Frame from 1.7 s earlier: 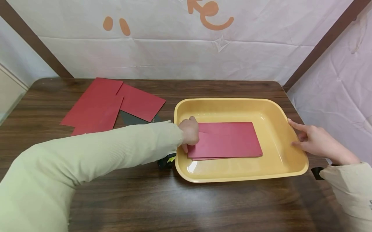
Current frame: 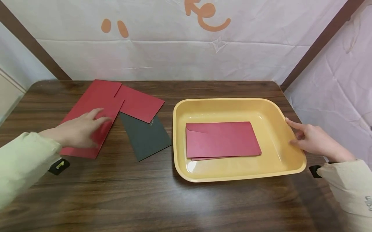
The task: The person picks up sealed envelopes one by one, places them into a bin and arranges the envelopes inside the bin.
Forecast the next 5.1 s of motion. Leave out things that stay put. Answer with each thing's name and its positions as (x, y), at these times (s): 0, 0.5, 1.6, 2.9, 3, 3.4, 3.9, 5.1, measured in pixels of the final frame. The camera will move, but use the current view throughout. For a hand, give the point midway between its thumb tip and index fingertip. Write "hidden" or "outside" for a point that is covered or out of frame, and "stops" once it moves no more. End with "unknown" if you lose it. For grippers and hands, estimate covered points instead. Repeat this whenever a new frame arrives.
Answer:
red envelope: (94, 126) (94, 126) (109, 127) (109, 136) (109, 136) (109, 136) (118, 137) (133, 122)
left hand: (98, 132) (87, 137) (107, 129) (98, 131) (84, 129) (78, 133) (86, 131) (91, 122)

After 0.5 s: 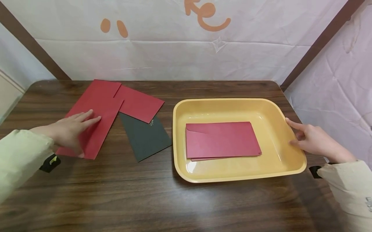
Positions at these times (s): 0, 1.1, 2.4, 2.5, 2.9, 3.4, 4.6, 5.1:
red envelope: (93, 126) (108, 128) (109, 136) (108, 136) (108, 137) (117, 138) (133, 122) (144, 121)
left hand: (86, 137) (107, 129) (97, 132) (83, 129) (77, 133) (85, 131) (90, 123) unknown

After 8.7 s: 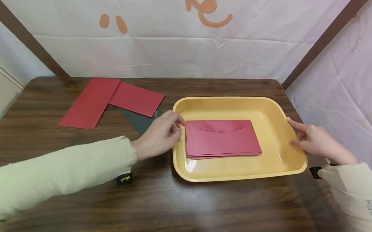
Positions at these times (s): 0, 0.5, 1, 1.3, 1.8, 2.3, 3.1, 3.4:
red envelope: (91, 102) (91, 102) (91, 102) (91, 102) (93, 104) (92, 116) (93, 116) (94, 119)
left hand: (174, 128) (122, 127) (93, 122) (87, 118) (89, 121) (104, 125) (90, 120) (92, 124)

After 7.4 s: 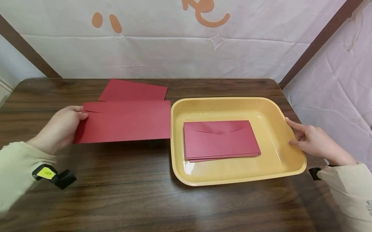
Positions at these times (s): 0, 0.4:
red envelope: (125, 121) (164, 126)
left hand: (86, 112) (118, 115)

